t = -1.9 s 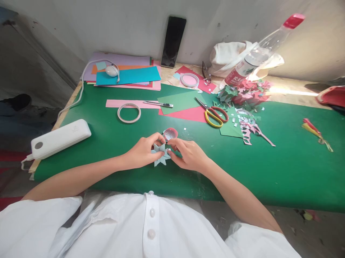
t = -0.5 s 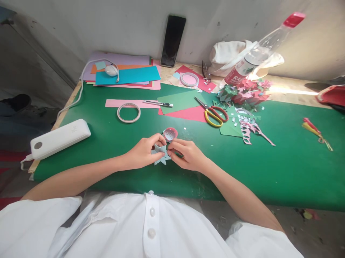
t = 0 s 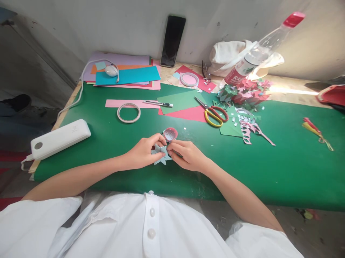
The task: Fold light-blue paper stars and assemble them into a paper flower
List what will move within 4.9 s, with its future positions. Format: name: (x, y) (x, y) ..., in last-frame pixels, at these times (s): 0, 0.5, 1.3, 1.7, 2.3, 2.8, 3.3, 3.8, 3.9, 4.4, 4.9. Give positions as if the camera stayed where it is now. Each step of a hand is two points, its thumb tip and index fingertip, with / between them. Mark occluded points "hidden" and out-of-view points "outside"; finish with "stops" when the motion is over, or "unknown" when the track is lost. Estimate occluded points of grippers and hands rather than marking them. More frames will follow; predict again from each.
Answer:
left hand: (164, 153)/(164, 147) (164, 153)/(164, 147) (164, 154)/(165, 148) (164, 154)/(164, 147) (164, 154)/(164, 147) (164, 155)/(164, 148) (164, 153)/(164, 146) (164, 154)/(166, 150) (165, 154)/(166, 151) (164, 154)/(167, 154) (166, 158)/(167, 150)
right hand: (171, 150)/(170, 154) (170, 150)/(169, 154) (171, 151)/(172, 157) (174, 151)/(174, 156) (171, 149)/(173, 155) (172, 150)/(172, 156) (181, 146)/(180, 151) (251, 118)/(252, 116) (252, 120)/(255, 117) (238, 116)/(236, 117) (169, 148)/(171, 153)

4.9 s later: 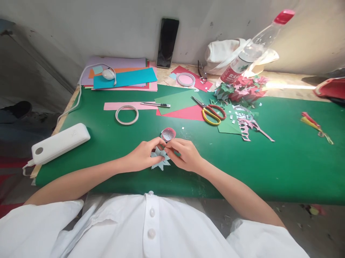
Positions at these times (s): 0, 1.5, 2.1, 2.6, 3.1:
light-blue eight-pointed paper star: (161, 159) (154, 150) stops
left hand: (165, 158)/(166, 150) (155, 149)/(156, 144) (153, 151)/(155, 145) (156, 149)/(156, 146) (152, 144)/(155, 145)
right hand: (167, 148)/(169, 153) (164, 67)/(171, 61) (163, 64)/(168, 63) unknown

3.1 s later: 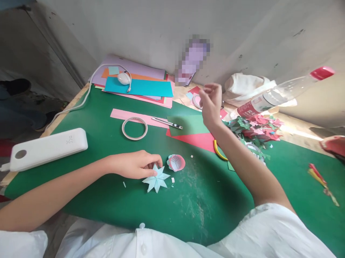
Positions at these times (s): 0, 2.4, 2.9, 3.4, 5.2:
light-blue eight-pointed paper star: (156, 179) (159, 170) stops
pink paper cup with light-blue scalloped base: (176, 163) (176, 163) (176, 163) (176, 163) (178, 135)
left hand: (157, 174)/(159, 172) (155, 157)/(151, 164) (156, 157)/(151, 164) (165, 143)/(162, 145) (183, 142)/(176, 131)

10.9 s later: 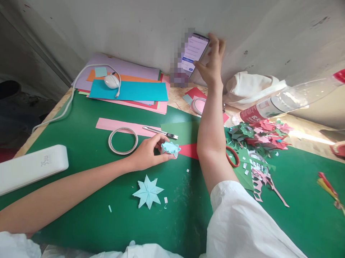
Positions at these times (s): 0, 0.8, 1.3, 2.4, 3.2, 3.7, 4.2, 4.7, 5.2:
light-blue eight-pointed paper star: (148, 192) (148, 192) (148, 192) (148, 192) (148, 192) (148, 192) (148, 192) (155, 203) (154, 203)
pink paper cup with light-blue scalloped base: (170, 150) (170, 150) (170, 152) (173, 167) (172, 173) (173, 181) (170, 200) (161, 209) (161, 207)
left hand: (175, 158)/(168, 144) (175, 158)/(169, 145) (176, 160)/(169, 145) (171, 178)/(172, 156) (147, 185)/(145, 179) (145, 193)/(146, 196) (146, 193)/(147, 194) (143, 195)/(147, 196) (143, 196)/(146, 198)

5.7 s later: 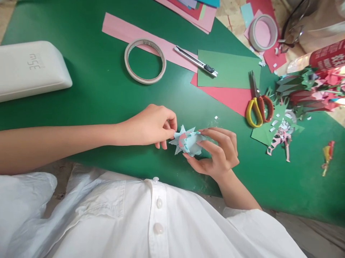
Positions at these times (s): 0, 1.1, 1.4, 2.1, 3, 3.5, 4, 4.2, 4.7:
left hand: (175, 136)/(173, 136) (175, 136)/(173, 137) (175, 136)/(173, 136) (174, 136)/(173, 137) (174, 136)/(173, 137) (173, 136)/(172, 137) (178, 135)/(178, 139) (175, 135)/(179, 137) (190, 138)/(183, 130)
right hand: (178, 153)/(191, 145) (176, 152)/(186, 142) (178, 150)/(187, 141) (180, 148)/(189, 139) (182, 148)/(187, 138) (182, 147)/(186, 142) (183, 146)/(186, 141) (184, 145)/(186, 140) (190, 148)/(199, 141)

